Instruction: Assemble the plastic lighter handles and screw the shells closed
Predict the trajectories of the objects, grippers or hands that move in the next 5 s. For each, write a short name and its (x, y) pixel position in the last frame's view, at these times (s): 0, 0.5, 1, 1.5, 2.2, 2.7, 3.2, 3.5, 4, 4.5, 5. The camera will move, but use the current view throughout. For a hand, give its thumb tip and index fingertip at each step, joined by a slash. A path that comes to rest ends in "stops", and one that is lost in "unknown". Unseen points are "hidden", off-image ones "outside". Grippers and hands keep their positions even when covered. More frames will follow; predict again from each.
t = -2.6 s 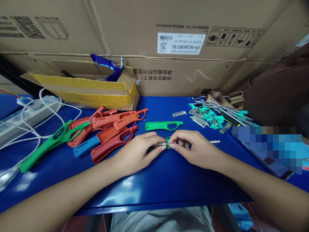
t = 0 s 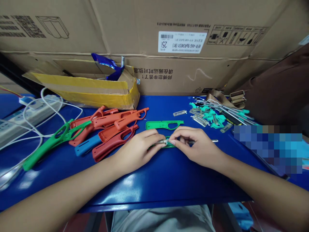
left hand: (164, 146)/(167, 143) (164, 147)/(168, 143) (165, 146)/(168, 142) (159, 145)/(163, 144) (159, 146)/(161, 145) (160, 145)/(162, 141) (162, 148)/(168, 146) (162, 147)/(169, 145) stops
right hand: (172, 141)/(170, 145) (171, 141)/(170, 145) (171, 140)/(169, 144) (172, 149)/(167, 139) (173, 147)/(168, 138) (174, 148)/(168, 138) (181, 145)/(178, 145) (180, 146)/(179, 147) (182, 141)/(179, 143) (182, 139)/(180, 142) (182, 137)/(177, 136)

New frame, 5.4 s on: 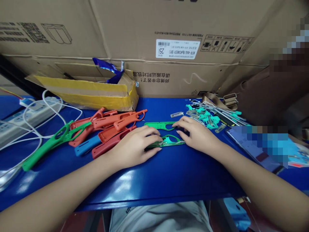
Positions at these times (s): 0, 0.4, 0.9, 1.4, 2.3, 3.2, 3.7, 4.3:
left hand: (160, 148)/(163, 143) (160, 150)/(167, 145) (160, 148)/(169, 145) (159, 148)/(169, 145) (160, 147)/(167, 144) (156, 147)/(167, 144) (156, 147)/(166, 144) (161, 148)/(164, 140)
right hand: (179, 131)/(173, 128) (179, 142)/(177, 145) (180, 149)/(174, 151) (177, 147)/(173, 151) (180, 143)/(176, 143) (183, 141)/(182, 144) (180, 141)/(177, 143) (181, 132)/(172, 129)

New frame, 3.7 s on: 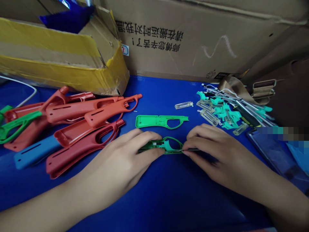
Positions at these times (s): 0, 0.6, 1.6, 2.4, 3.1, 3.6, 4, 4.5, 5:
green lighter shell with mechanism and metal rod: (167, 147) (169, 154) (167, 164) (168, 164) (164, 155) (165, 157) (165, 154) (169, 162) (168, 159)
green lighter cover shell: (160, 121) (160, 121) (169, 123) (169, 140) (158, 115) (161, 120) (161, 121) (168, 140) (167, 145)
left hand: (151, 157)/(167, 152) (158, 160)/(164, 147) (149, 139)/(156, 114) (159, 161)/(164, 141) (154, 135)/(149, 126) (156, 138)/(153, 128) (157, 141)/(154, 129) (159, 158)/(161, 143) (156, 161)/(161, 148)
right hand: (188, 150)/(183, 152) (189, 134)/(177, 128) (196, 130)/(196, 121) (185, 151)/(178, 131) (181, 177)/(165, 157) (184, 177)/(166, 155) (184, 183)/(166, 162) (185, 152)/(177, 126) (179, 157)/(172, 142)

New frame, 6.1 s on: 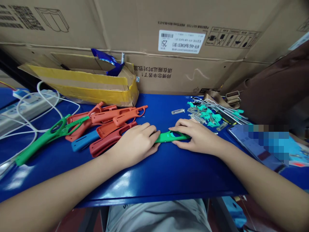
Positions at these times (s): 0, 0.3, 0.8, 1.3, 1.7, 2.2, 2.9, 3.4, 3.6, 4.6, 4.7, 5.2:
green lighter shell with mechanism and metal rod: (167, 140) (166, 138) (165, 139) (166, 129) (164, 133) (164, 139) (163, 139) (162, 136) (162, 135) (163, 139) (162, 139) (154, 142)
green lighter cover shell: (167, 137) (166, 134) (165, 137) (166, 126) (164, 130) (163, 137) (163, 137) (162, 133) (162, 132) (161, 137) (160, 137) (153, 140)
left hand: (158, 143)/(159, 133) (157, 138)/(161, 132) (158, 141)/(162, 140) (157, 133)/(159, 130) (160, 130)/(161, 130) (164, 144)/(169, 136) (162, 145)/(165, 136) (158, 143)/(162, 132) (158, 140)/(162, 129) (149, 123)/(147, 117) (138, 117)/(134, 112) (129, 116)/(129, 109)
right hand: (173, 141)/(168, 131) (172, 140)/(167, 132) (171, 140)/(169, 137) (181, 130)/(178, 125) (177, 131)/(175, 126) (175, 138)/(166, 130) (172, 141)/(166, 131) (177, 136)/(172, 131) (180, 133)/(175, 132) (186, 137)/(178, 135) stops

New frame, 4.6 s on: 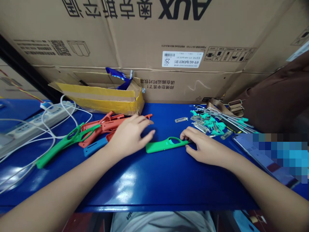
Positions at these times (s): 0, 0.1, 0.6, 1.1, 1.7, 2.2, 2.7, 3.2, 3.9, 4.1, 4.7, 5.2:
green lighter shell with mechanism and metal rod: (168, 147) (167, 147) (154, 150) stops
green lighter cover shell: (166, 145) (165, 145) (152, 148) stops
orange lighter shell: (141, 119) (138, 121) (134, 120) (126, 113) (110, 103) (110, 119) (113, 124) (111, 123) (107, 126) (106, 127) (100, 143) (103, 142)
left hand: (154, 131)/(152, 125) (144, 125)/(140, 121) (136, 125)/(136, 118) (128, 120)/(125, 115) (113, 115)/(110, 112) (114, 126)/(119, 114) (118, 131)/(120, 116) (117, 128)/(120, 117) (117, 131)/(121, 117) (116, 130)/(121, 116) (120, 131)/(123, 115) (131, 149)/(130, 137)
right hand: (190, 145)/(182, 143) (189, 145)/(183, 143) (188, 144)/(182, 142) (188, 144)/(182, 143) (185, 143)/(176, 136) (135, 140)/(130, 134) (131, 133)/(126, 128) (131, 132)/(128, 126) (128, 134)/(125, 130) (130, 133)/(128, 129) (151, 128)/(144, 127) (142, 128)/(140, 127)

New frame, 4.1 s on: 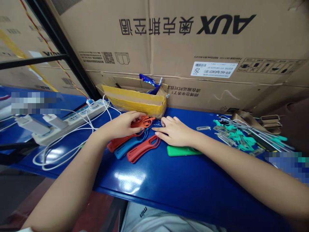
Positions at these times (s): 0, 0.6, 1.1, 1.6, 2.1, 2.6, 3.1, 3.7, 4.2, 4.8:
green lighter shell with mechanism and metal rod: (183, 153) (183, 153) (183, 153) (183, 153) (202, 156) (194, 151) (197, 162) (188, 161) (192, 162) (193, 161)
green lighter cover shell: (182, 151) (182, 151) (182, 151) (182, 151) (201, 153) (193, 149) (195, 160) (187, 159) (191, 160) (191, 159)
orange lighter shell: (138, 125) (135, 139) (138, 138) (142, 137) (146, 135) stops
left hand: (143, 129)/(147, 117) (148, 131)/(150, 116) (156, 148)/(155, 137) (166, 151)/(165, 135) (183, 157)/(185, 155) (181, 154)/(179, 144) (187, 169)/(187, 159) (192, 170)/(190, 160) stops
right hand: (155, 133)/(152, 130) (174, 131)/(167, 129) (164, 131)/(162, 129) (178, 135)/(181, 137) (213, 131)/(211, 131) (212, 137)/(208, 133) (190, 152)/(191, 154) (189, 159)/(186, 163) (188, 164)/(184, 162) (196, 158)/(187, 157)

